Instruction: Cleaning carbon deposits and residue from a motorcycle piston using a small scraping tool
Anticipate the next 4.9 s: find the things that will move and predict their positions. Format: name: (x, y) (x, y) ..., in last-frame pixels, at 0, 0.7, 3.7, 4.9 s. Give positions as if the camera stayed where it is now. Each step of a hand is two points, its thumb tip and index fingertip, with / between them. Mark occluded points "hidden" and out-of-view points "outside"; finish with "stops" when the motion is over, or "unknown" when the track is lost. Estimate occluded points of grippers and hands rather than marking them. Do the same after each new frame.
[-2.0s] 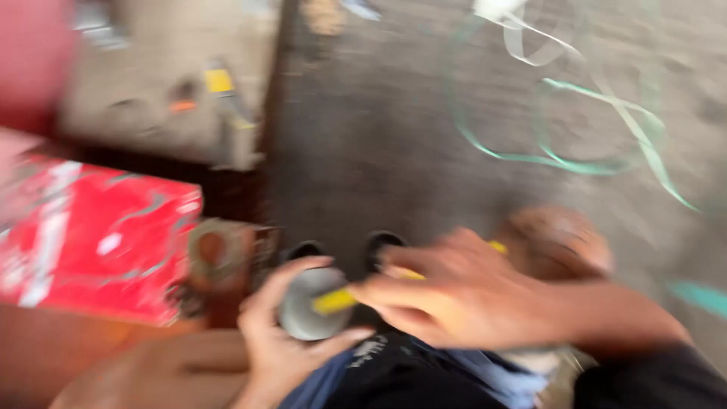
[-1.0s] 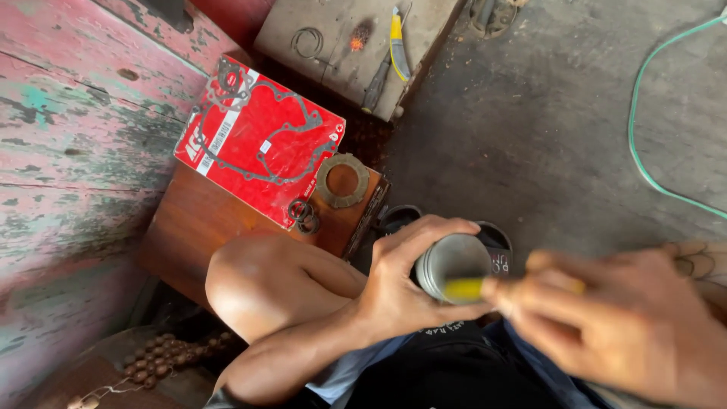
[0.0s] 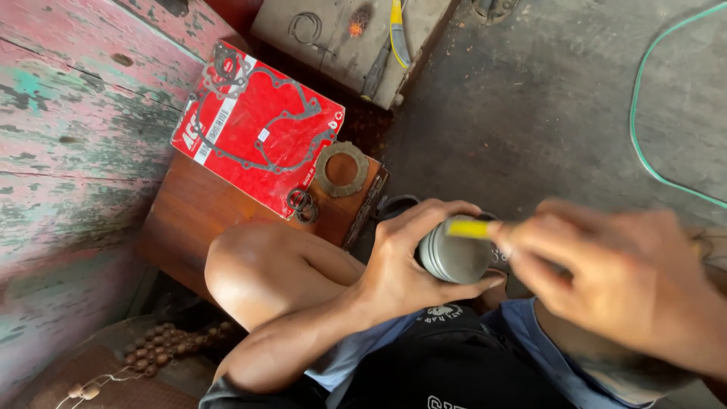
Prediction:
silver metal piston: (456, 249) (440, 238) (436, 253) (440, 260)
small yellow-handled brush: (534, 236) (536, 249) (558, 197) (529, 250)
left hand: (500, 285)/(478, 220) (484, 272)/(458, 204) (476, 293)/(455, 217) (482, 291)/(464, 229)
right hand: (500, 251)/(514, 261) (502, 265)/(512, 275) (557, 178)/(544, 167) (511, 261)/(493, 255)

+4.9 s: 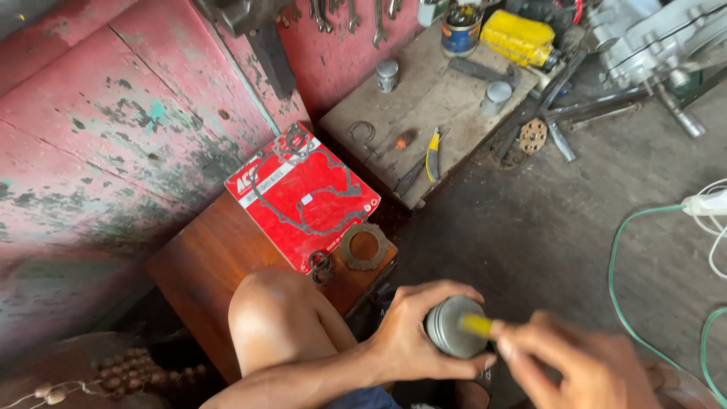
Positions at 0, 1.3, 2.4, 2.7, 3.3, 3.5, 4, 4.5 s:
small yellow-handled brush: (528, 339) (533, 364) (537, 347) (530, 360) (546, 334) (543, 338) (544, 331) (544, 351)

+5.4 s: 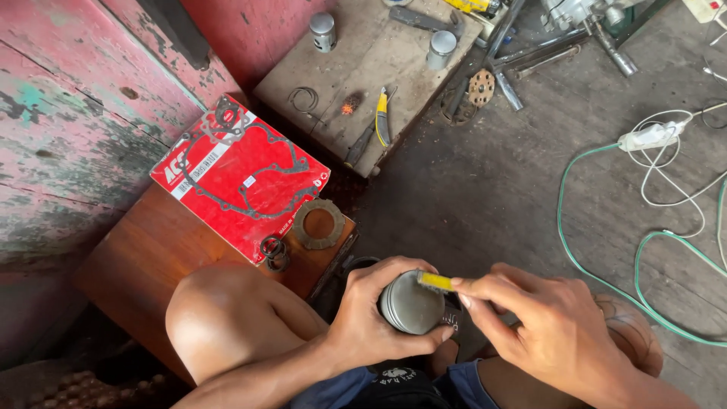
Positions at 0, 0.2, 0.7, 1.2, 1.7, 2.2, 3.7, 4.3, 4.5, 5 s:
silver metal piston: (412, 302) (414, 308) (412, 306) (407, 304) (400, 297) (309, 244) (351, 277) (384, 272) (398, 273) (438, 285)
small yellow-handled brush: (500, 295) (498, 300) (500, 300) (498, 275) (383, 219) (353, 174) (478, 265) (511, 245) (519, 264) (511, 291)
left hand: (448, 330)/(436, 278) (451, 334)/(436, 281) (448, 336)/(435, 281) (446, 334)/(430, 280) (429, 330)/(419, 273) (312, 255)/(335, 213) (333, 221)/(385, 247) (370, 219)/(412, 242) (382, 216)/(427, 242) (431, 230)/(462, 250)
right hand: (463, 309)/(456, 305) (469, 306)/(459, 302) (470, 317)/(462, 312) (475, 286)/(469, 280) (377, 231)/(371, 207) (356, 181)/(352, 166) (451, 271)/(454, 261) (477, 243)/(488, 239) (480, 261)/(489, 252) (479, 289)/(493, 279)

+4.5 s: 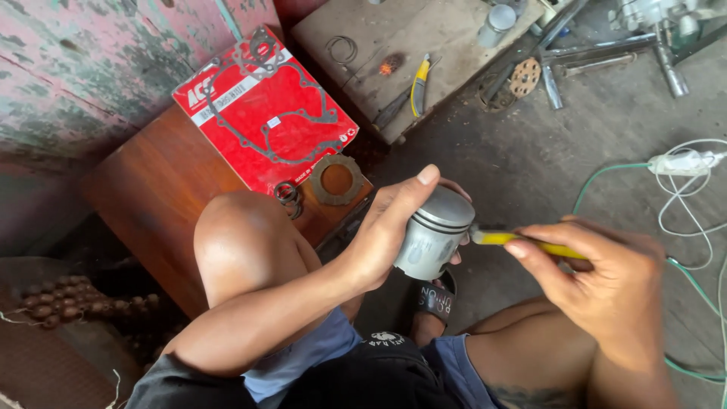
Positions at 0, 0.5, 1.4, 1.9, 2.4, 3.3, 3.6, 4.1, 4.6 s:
silver metal piston: (434, 232) (473, 251) (648, 275) (575, 231) (511, 193) (501, 187) (493, 195) (487, 202) (487, 177)
small yellow-handled brush: (557, 248) (551, 270) outside (705, 239) (630, 184) (605, 183) (639, 173) (609, 179) (567, 176)
left hand: (433, 169)/(469, 207) (481, 193)/(503, 222) (692, 252)/(679, 255) (601, 182)/(608, 203) (523, 144)/(548, 161) (517, 135)/(547, 151) (495, 129)/(554, 156) (487, 132)/(560, 160) (497, 130)/(508, 137)
right hand: (515, 238)/(526, 231) (518, 261)/(534, 255) outside/(710, 275) (650, 223)/(655, 242) (572, 179)/(587, 198) (551, 172)/(571, 190) (589, 156)/(601, 182) (568, 174)/(577, 187) (523, 166)/(541, 176)

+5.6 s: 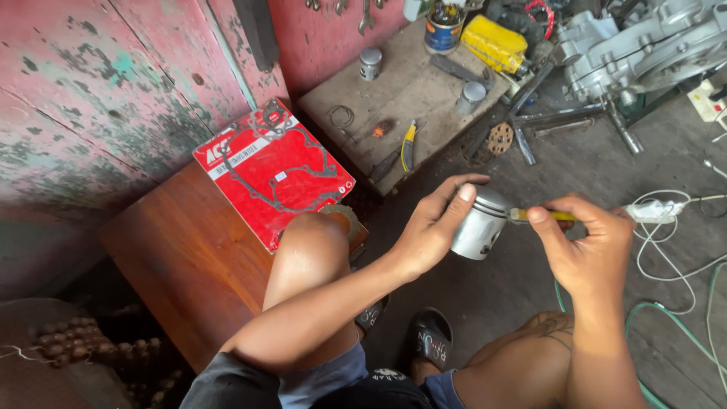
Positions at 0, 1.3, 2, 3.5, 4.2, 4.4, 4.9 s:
silver metal piston: (479, 223) (469, 218) (461, 228) (451, 225) (455, 230) stops
small yellow-handled brush: (563, 216) (538, 220) (537, 226) (560, 216) (523, 217) (531, 220) (534, 229)
left hand: (468, 188)/(489, 185) (462, 176)/(476, 187) (459, 180)/(469, 227) (429, 178)/(473, 211) (434, 189)/(471, 199) (429, 186)/(471, 195) (441, 189)/(473, 197)
right hand: (528, 209)/(537, 219) (542, 194)/(529, 226) (512, 213)/(519, 230) (512, 202)/(537, 215) (483, 212)/(504, 222) (489, 213)/(511, 222) (497, 225)/(516, 234)

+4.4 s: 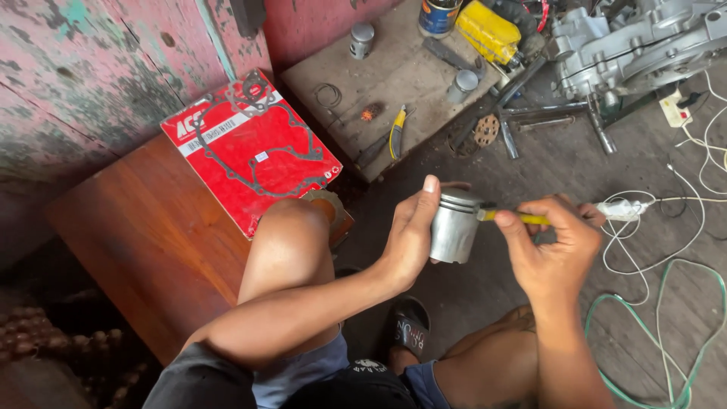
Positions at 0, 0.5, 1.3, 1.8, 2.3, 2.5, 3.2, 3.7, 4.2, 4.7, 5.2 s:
small yellow-handled brush: (535, 219) (534, 228) (540, 226) (544, 228) (537, 228) (536, 229) (536, 234) (532, 238) (547, 234) (539, 229) (548, 224)
left hand: (432, 178)/(472, 189) (447, 183)/(475, 191) (451, 188)/(470, 183) (454, 195)/(471, 192) (447, 185)/(471, 186) (452, 192)/(470, 182) (464, 204)/(466, 180) (464, 207)/(463, 175) (461, 198)/(464, 173) (452, 194)/(463, 180) (453, 184)/(474, 196)
right hand: (492, 209)/(512, 220) (497, 221)/(514, 232) (490, 219)/(517, 229) (489, 225)/(517, 233) (498, 221)/(512, 236) (497, 222)/(508, 237) (489, 231)/(515, 240) (482, 232)/(513, 242) (485, 223)/(524, 231) (485, 222)/(518, 228) (507, 213)/(525, 223)

